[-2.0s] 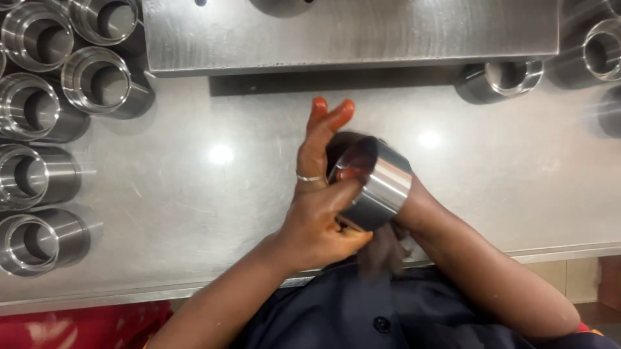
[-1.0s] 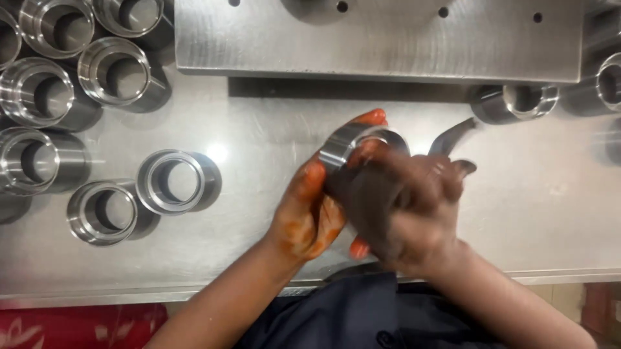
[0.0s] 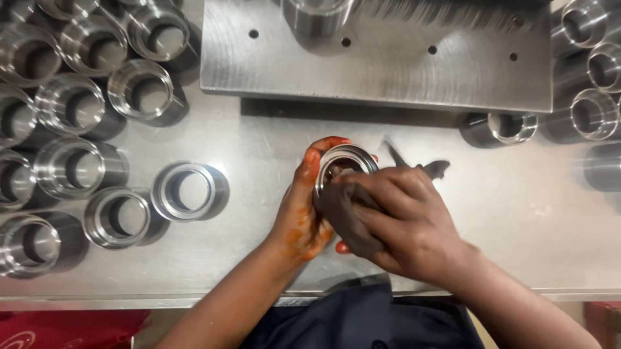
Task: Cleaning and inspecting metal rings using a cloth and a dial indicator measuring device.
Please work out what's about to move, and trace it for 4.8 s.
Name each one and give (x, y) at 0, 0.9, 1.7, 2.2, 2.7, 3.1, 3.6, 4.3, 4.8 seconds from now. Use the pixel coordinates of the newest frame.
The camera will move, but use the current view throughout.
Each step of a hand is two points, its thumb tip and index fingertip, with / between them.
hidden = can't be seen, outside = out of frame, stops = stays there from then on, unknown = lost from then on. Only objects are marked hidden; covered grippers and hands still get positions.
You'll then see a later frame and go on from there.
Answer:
dark grey cloth: (347, 213) outside outside (450, 191) (353, 202) (386, 157) (354, 178) (357, 179) (388, 185)
shiny steel ring: (346, 174) hidden hidden (436, 163) (468, 139) stops
shiny steel ring: (189, 192) (350, 183) (353, 175) (347, 187) (347, 204) (375, 211) (344, 41) outside outside
shiny steel ring: (123, 218) (123, 218) (123, 218) (123, 218) (123, 218) (123, 218) (123, 218) (123, 218) (347, 180)
left hand: (308, 152)/(346, 143) (343, 191)/(354, 164) (373, 217)/(357, 143) (352, 227)/(369, 176) (381, 227)/(376, 168) (372, 241)/(377, 223) (356, 94)/(329, 21) (146, 197)/(90, 192) (358, 212)/(345, 173)
right hand: (356, 229)/(357, 203) outside outside (450, 195)/(451, 166) (342, 210)/(360, 214) (352, 198)/(352, 178) (343, 184)/(347, 170) (358, 202)/(352, 169) (374, 195)/(385, 153)

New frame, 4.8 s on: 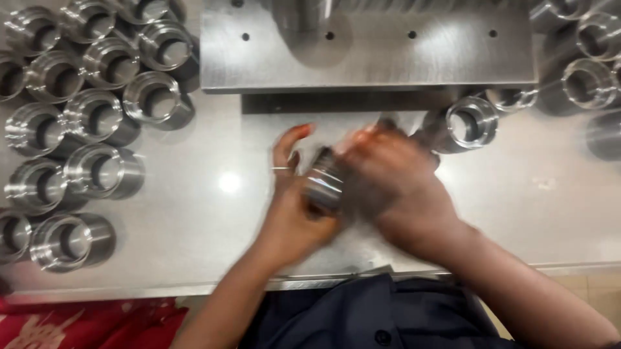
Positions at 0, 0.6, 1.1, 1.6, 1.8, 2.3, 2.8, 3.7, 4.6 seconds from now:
dark grey cloth: (374, 184) (416, 179) (406, 194) (418, 177) (394, 163) (368, 221) (419, 203) (425, 157) (272, 144)
shiny steel ring: (327, 182) (383, 214) (358, 167) (343, 165) (330, 148) (344, 176) (338, 180) (342, 202) (234, 126)
left hand: (348, 212)/(334, 174) (396, 242)/(404, 216) (378, 214)/(379, 136) (320, 168)/(354, 127) (298, 153)/(339, 127) (312, 150)/(356, 146) (298, 147)/(363, 146) (344, 204)/(367, 165) (201, 173)/(183, 132)
right hand: (361, 194)/(368, 153) (372, 181)/(390, 170) (388, 177)/(388, 164) (386, 200)/(397, 159) (361, 188)/(375, 166) (357, 241)/(374, 223) (386, 217)/(400, 200) (395, 182)/(404, 155) (270, 168)/(273, 147)

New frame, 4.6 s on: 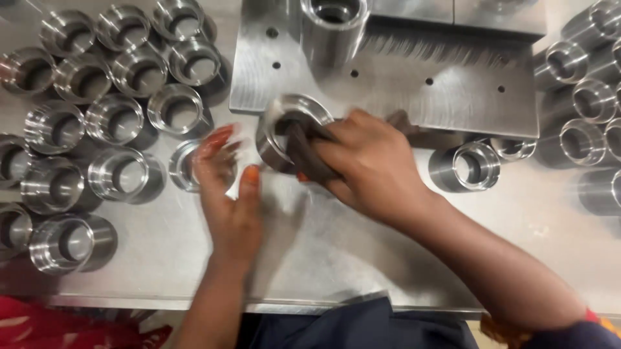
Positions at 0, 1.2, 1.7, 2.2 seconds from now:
dark grey cloth: (310, 153) (410, 220) (415, 187) (438, 237)
shiny steel ring: (293, 132) (302, 88) stops
shiny steel ring: (194, 165) (392, 250) (384, 210) (376, 204)
left hand: (247, 172)/(229, 132) (398, 274)/(393, 262) (391, 247)/(391, 216) (337, 200)/(362, 190)
right hand: (306, 176)/(312, 157) (390, 218)/(399, 197) (401, 216)/(408, 187) (402, 258)/(429, 240)

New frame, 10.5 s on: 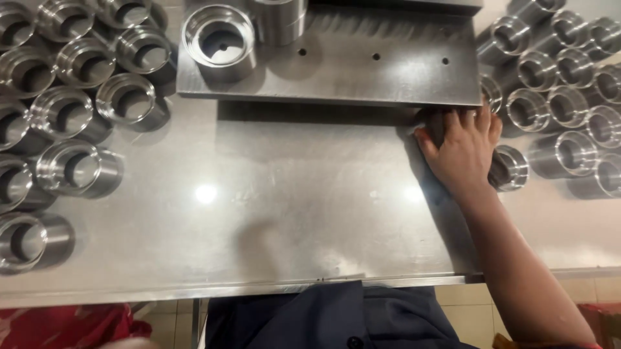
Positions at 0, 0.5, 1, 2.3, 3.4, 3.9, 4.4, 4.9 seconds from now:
dark grey cloth: (435, 126) (500, 62) (424, 189) (426, 224) (368, 193) (387, 188) (355, 180) (372, 211)
shiny steel ring: (146, 53) (146, 53) (146, 53) (146, 53) (188, 134) (291, 174) (358, 216) (348, 218)
shiny steel ring: (132, 101) (132, 101) (132, 101) (132, 101) (171, 191) (224, 205) stops
shiny steel ring: (85, 64) (85, 64) (85, 64) (85, 64) (103, 147) (178, 158) stops
shiny steel ring: (66, 19) (66, 19) (66, 19) (66, 19) (104, 89) (156, 97) stops
shiny steel ring: (128, 10) (128, 10) (128, 10) (128, 10) (157, 81) (222, 102) stops
right hand: (418, 135)/(448, 104) (478, 78)/(518, 53) (455, 229)/(428, 169) (418, 244)/(390, 228) (368, 205)/(352, 175) (411, 207)/(377, 156) (326, 214)/(323, 206) (347, 192)/(356, 173)

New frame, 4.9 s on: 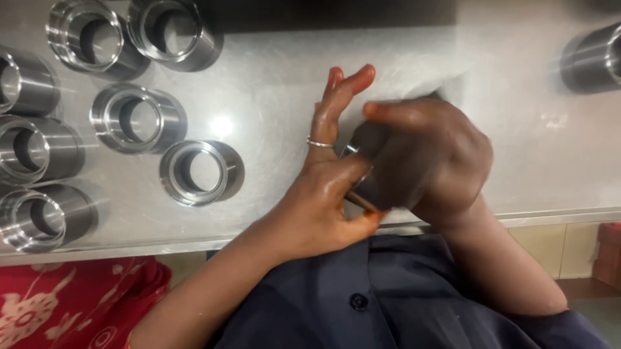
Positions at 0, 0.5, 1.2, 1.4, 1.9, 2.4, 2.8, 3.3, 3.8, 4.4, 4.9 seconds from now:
dark grey cloth: (398, 165) (366, 214) (395, 139) (375, 181) outside outside outside outside (542, 93) (410, 106) (411, 102)
shiny steel ring: (367, 174) (339, 140) (356, 156) (362, 126) outside hidden hidden hidden outside stops
shiny steel ring: (200, 173) (200, 173) (200, 173) (200, 173) (236, 162) (340, 97) (313, 53) (322, 75) (371, 101) (362, 124) (292, 58)
left hand: (382, 204)/(363, 203) (281, 143)/(345, 96) (322, 122)/(352, 113) (315, 110)/(345, 88) (261, 192)/(225, 166) (340, 107)/(345, 112) (350, 113)/(342, 82) (338, 125)/(338, 66) (371, 160)/(378, 107) (367, 168)/(373, 154) (331, 132)/(328, 48)
right hand: (365, 141)/(377, 115) (361, 203)/(385, 214) (370, 190)/(393, 158) (359, 206)/(388, 185) outside outside outside unknown

